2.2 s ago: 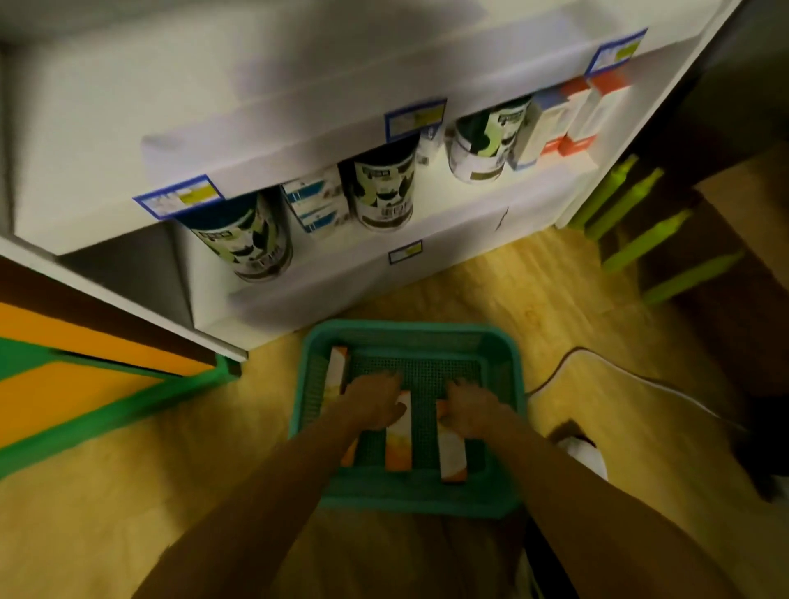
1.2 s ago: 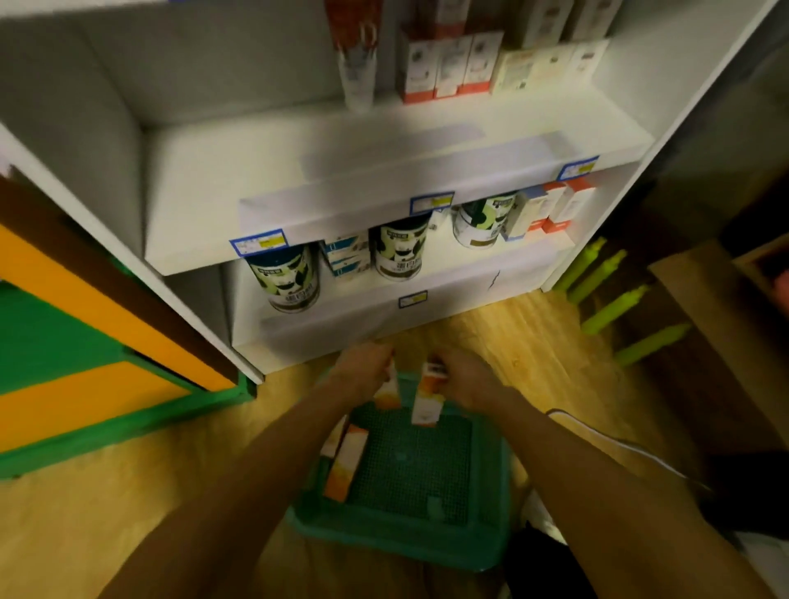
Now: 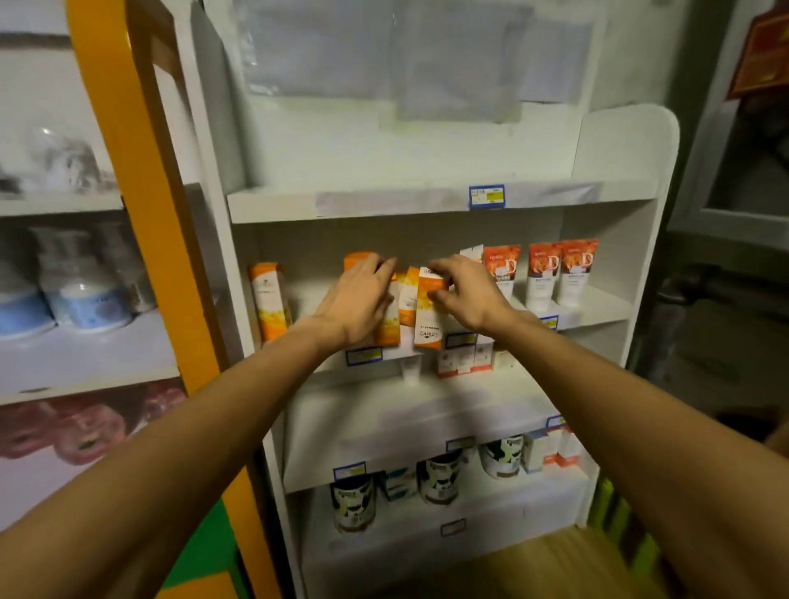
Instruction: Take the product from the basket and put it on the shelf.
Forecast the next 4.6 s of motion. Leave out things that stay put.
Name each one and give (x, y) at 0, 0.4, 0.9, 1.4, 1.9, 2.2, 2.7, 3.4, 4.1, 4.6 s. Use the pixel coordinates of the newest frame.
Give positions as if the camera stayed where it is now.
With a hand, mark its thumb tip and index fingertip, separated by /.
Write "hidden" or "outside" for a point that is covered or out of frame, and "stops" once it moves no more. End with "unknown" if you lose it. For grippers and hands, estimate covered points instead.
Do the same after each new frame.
orange and white carton: (388, 315) (364, 300) (362, 301) (355, 281) stops
orange and white carton: (429, 309) (407, 299) (390, 290) stops
orange and white carton: outside outside outside outside outside outside outside outside (404, 575) (404, 430)
orange and white carton: outside outside outside outside outside outside outside outside (433, 585) (430, 467)
left hand: (389, 294)/(392, 257) (365, 285)/(371, 256) (364, 274)/(365, 242) (380, 301)/(366, 256) (417, 427)/(409, 382) (420, 548)/(428, 504) outside outside (402, 570)/(401, 536) (401, 433)/(401, 399)
right hand: (434, 292)/(429, 264) (407, 278)/(402, 259) (390, 275)/(390, 241) (400, 298)/(417, 256) (430, 418)/(446, 381) (455, 552)/(462, 505) outside outside (435, 581)/(431, 566) (431, 452)/(432, 425)

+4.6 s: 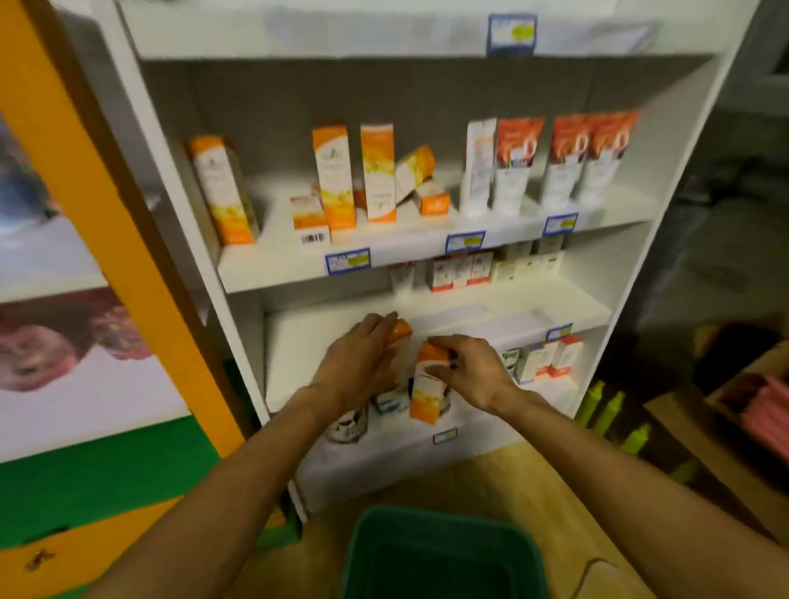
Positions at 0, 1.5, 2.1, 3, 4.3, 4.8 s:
orange and white carton: (398, 346) (278, 166) (266, 178) (239, 185) (219, 176) (225, 150)
orange and white carton: (429, 384) (348, 174) (328, 176) (289, 195) (270, 193) (269, 189)
left hand: (395, 349)/(394, 312) (276, 157)/(268, 118) (296, 198)/(235, 140) (279, 226)/(231, 193) (276, 241)/(205, 179) (277, 215)/(212, 128)
right hand: (428, 367)/(429, 339) (348, 155)/(343, 124) (330, 189)/(347, 128) (305, 238)/(313, 208) (281, 234)/(286, 209) (277, 229)/(289, 209)

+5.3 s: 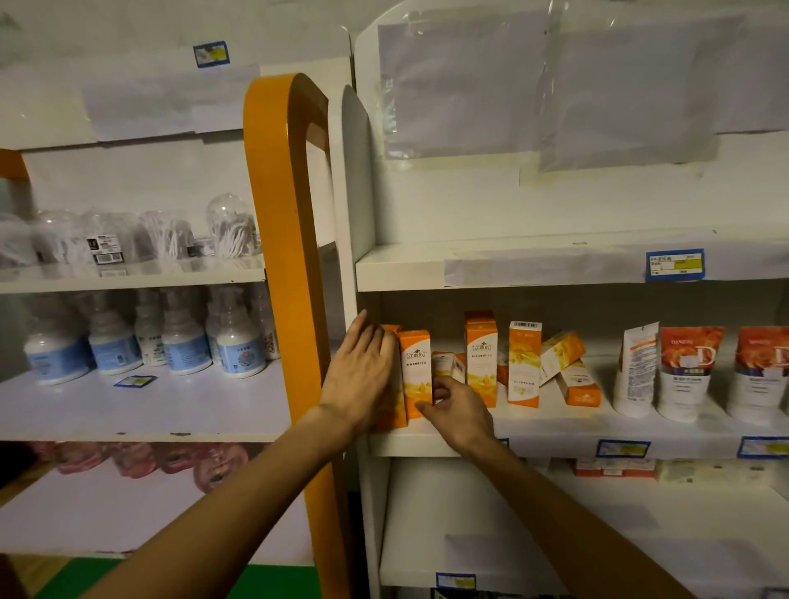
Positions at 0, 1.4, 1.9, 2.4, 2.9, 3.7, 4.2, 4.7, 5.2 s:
orange and white carton: (482, 362) (482, 362) (482, 362) (482, 362) (469, 363) (444, 373) (437, 380) (415, 379) (414, 378)
left hand: (388, 377)/(392, 329) (382, 373)/(388, 324) (402, 361)/(401, 326) (402, 368)/(390, 328) (418, 376)/(411, 318) (411, 385)/(405, 324) (415, 385)/(401, 324) (413, 386)/(402, 323) (423, 376)/(416, 307)
right hand: (415, 400)/(425, 383) (413, 398)/(415, 369) (421, 390)/(432, 364) (418, 392)/(423, 361) (472, 381)/(498, 365) (457, 396)/(471, 384) (450, 402)/(458, 380) (424, 399)/(428, 374) (410, 407)/(427, 378)

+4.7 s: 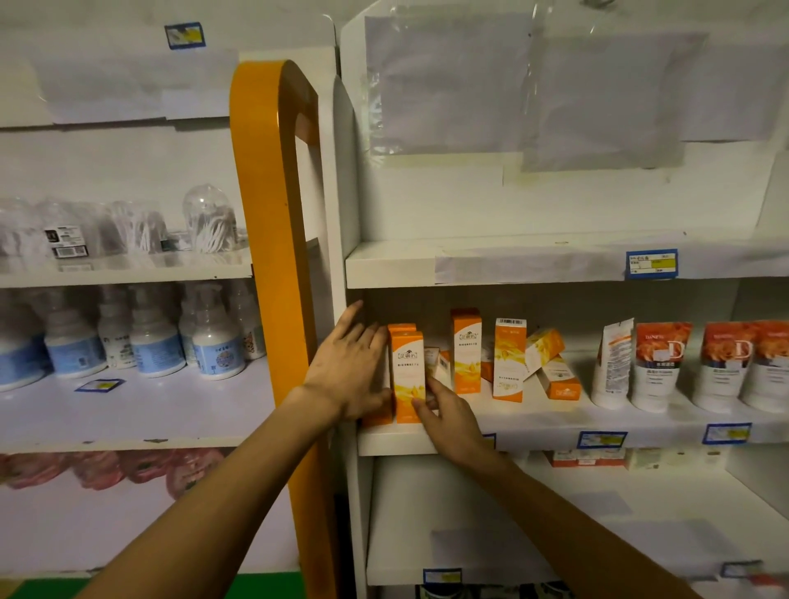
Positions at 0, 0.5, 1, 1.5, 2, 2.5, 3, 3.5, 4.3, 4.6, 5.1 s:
orange and white carton: (467, 353) (467, 353) (467, 347) (458, 352) (442, 364) (434, 367) stops
left hand: (404, 384)/(392, 321) (413, 374)/(405, 304) (408, 374)/(409, 319) (413, 376)/(408, 318) (416, 379)/(408, 318) (440, 342)/(429, 309) (433, 341)/(426, 319) stops
right hand: (413, 396)/(416, 371) (399, 405)/(414, 376) (458, 371)/(476, 360) (448, 364)/(471, 357) (441, 380)/(454, 367) (462, 394)/(449, 364) (490, 362)/(493, 350) (458, 404)/(444, 370) (454, 387)/(448, 367) (444, 389)/(426, 361) (468, 385)/(452, 358)

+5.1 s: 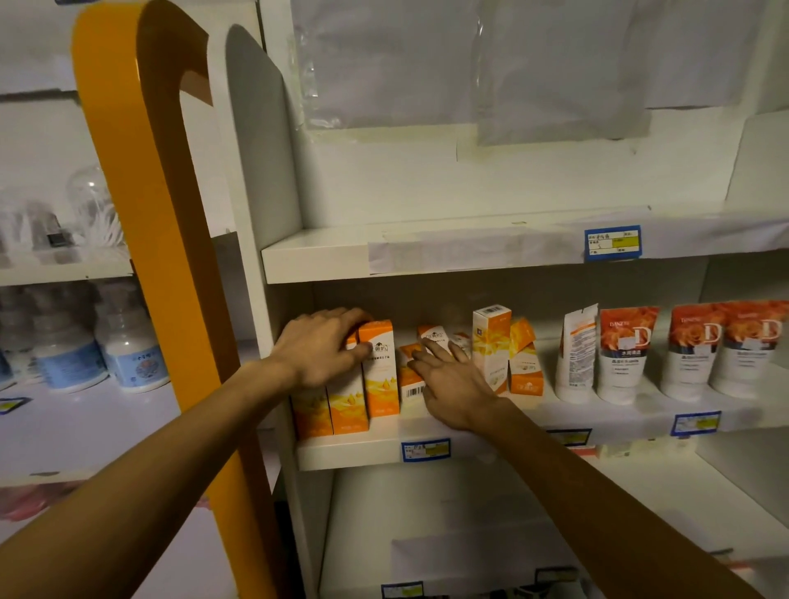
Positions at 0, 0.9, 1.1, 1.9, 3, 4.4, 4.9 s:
orange and white carton: hidden (408, 389) (410, 395) (413, 366) (374, 383) (381, 389) (381, 389)
orange and white carton: (435, 341) (435, 341) (435, 341) hidden (428, 359) (425, 379) (420, 367)
left hand: (374, 343)/(371, 314) (381, 347)/(370, 318) (382, 349)/(370, 319) (384, 328)/(369, 329) (386, 358)/(379, 321) stops
right hand: (423, 384)/(407, 354) (409, 403)/(433, 385) (416, 407)/(435, 404) (422, 393)/(430, 361) (437, 376)/(445, 346) (423, 383)/(437, 368) (420, 395)/(426, 368)

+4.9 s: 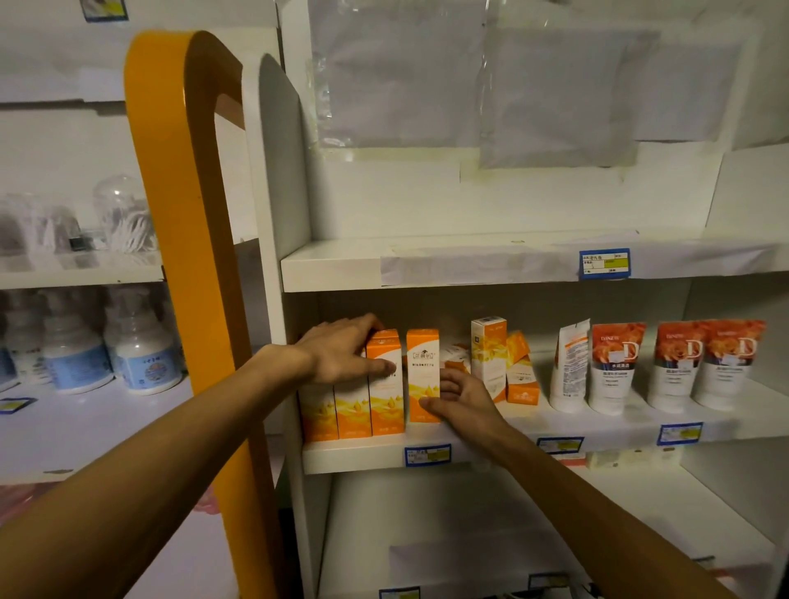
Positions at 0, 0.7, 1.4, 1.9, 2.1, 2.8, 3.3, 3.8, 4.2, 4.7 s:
left hand: (395, 366)/(384, 333) (425, 358)/(418, 321) (424, 361)/(418, 322) (422, 362)/(417, 324) stops
right hand: (423, 402)/(428, 377) (455, 400)/(445, 369) (431, 383)/(422, 354) (433, 385)/(427, 360) (434, 390)/(431, 366) (450, 393)/(444, 365) (459, 398)/(452, 373) (466, 412)/(455, 382) (437, 405)/(454, 379) (445, 390)/(452, 384)

